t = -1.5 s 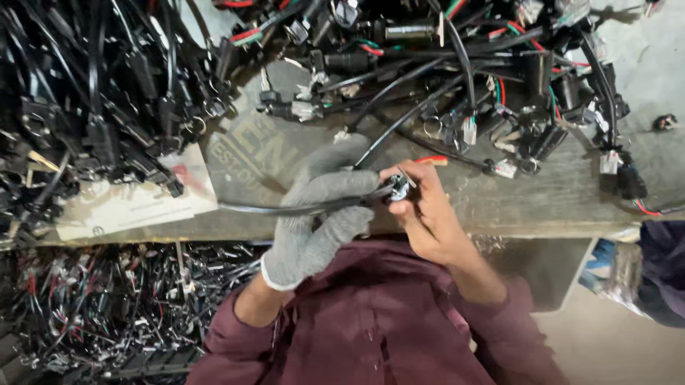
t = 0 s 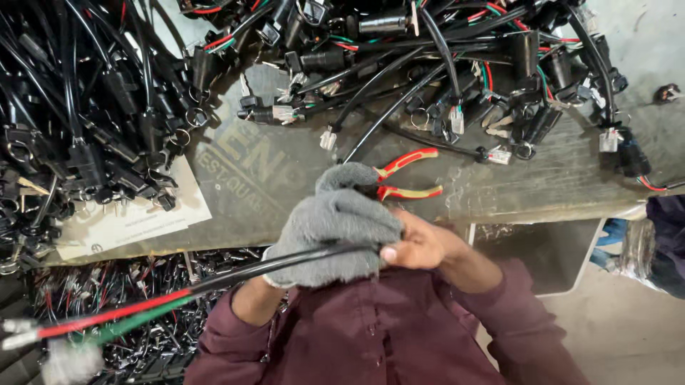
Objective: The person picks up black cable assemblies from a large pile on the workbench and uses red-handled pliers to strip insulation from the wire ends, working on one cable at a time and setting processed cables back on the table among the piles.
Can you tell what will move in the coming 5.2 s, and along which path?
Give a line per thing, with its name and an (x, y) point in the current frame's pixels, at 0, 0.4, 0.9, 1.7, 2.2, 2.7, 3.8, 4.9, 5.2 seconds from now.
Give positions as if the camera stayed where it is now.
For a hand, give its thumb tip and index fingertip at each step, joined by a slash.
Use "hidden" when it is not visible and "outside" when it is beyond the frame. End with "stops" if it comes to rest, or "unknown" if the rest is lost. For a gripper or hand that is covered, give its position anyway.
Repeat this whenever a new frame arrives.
black cable assembly with lock barrel: (241, 275) (312, 106) (382, 114) (403, 113) (434, 123) (435, 143) hidden hidden hidden
black cable assembly with lock barrel: hidden hidden hidden hidden hidden hidden (314, 23) (273, 210) (426, 312)
red and yellow handled pliers: (392, 180) (392, 180) (434, 173) (386, 200) (395, 212) (386, 206) (378, 170) stops
left hand: (375, 267)/(382, 238) (362, 200)/(365, 162) (351, 225)/(361, 194) (373, 230)/(336, 176) (341, 229)/(341, 187) (377, 258)/(371, 185) (303, 183)/(251, 142) (305, 209)/(313, 192) (434, 328)/(427, 293)
right hand: (385, 254)/(350, 228) (378, 210)/(393, 169) (394, 196)/(402, 168) (379, 208)/(381, 175) (384, 217)/(402, 198) (357, 202)/(380, 187) (449, 1)/outside (372, 244)/(381, 216) outside

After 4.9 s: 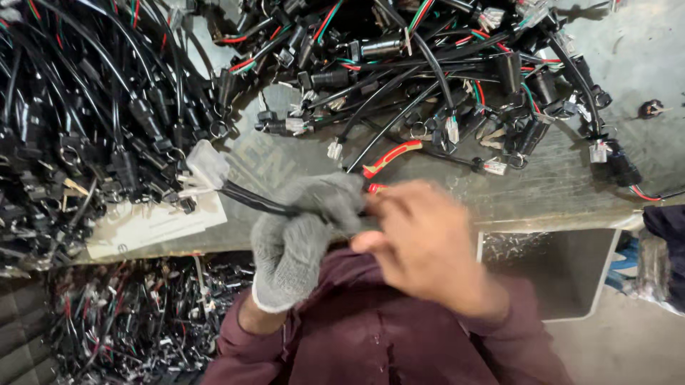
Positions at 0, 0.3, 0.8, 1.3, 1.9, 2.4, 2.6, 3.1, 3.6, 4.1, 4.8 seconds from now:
black cable assembly with lock barrel: (284, 210) (421, 303) (362, 198) (289, 212) (246, 170) (260, 202) (231, 276) (296, 99) (413, 128) (412, 130) (436, 125)
red and yellow handled pliers: (383, 171) (383, 171) (383, 171) (383, 171) (383, 171) (383, 171) (383, 171) (383, 171) (403, 203) (389, 191) (393, 207)
left hand: (312, 210)/(320, 197) (435, 331)/(428, 298) (337, 221)/(352, 230) (352, 216)/(350, 190) (362, 201)/(366, 179) (374, 243)/(379, 217) (373, 263)/(372, 247) (320, 185)/(312, 155) (353, 235)/(361, 185) (364, 243)/(342, 177) (346, 216)/(349, 182)
right hand: (372, 242)/(381, 216) (551, 319)/(529, 348) (493, 119)/(483, 89) (380, 214)/(384, 180) (387, 204)/(372, 191) (380, 236)/(351, 213) (379, 259)/(350, 230) (368, 216)/(389, 162) (383, 211)/(380, 185) (375, 200)/(382, 178) (383, 217)/(393, 192)

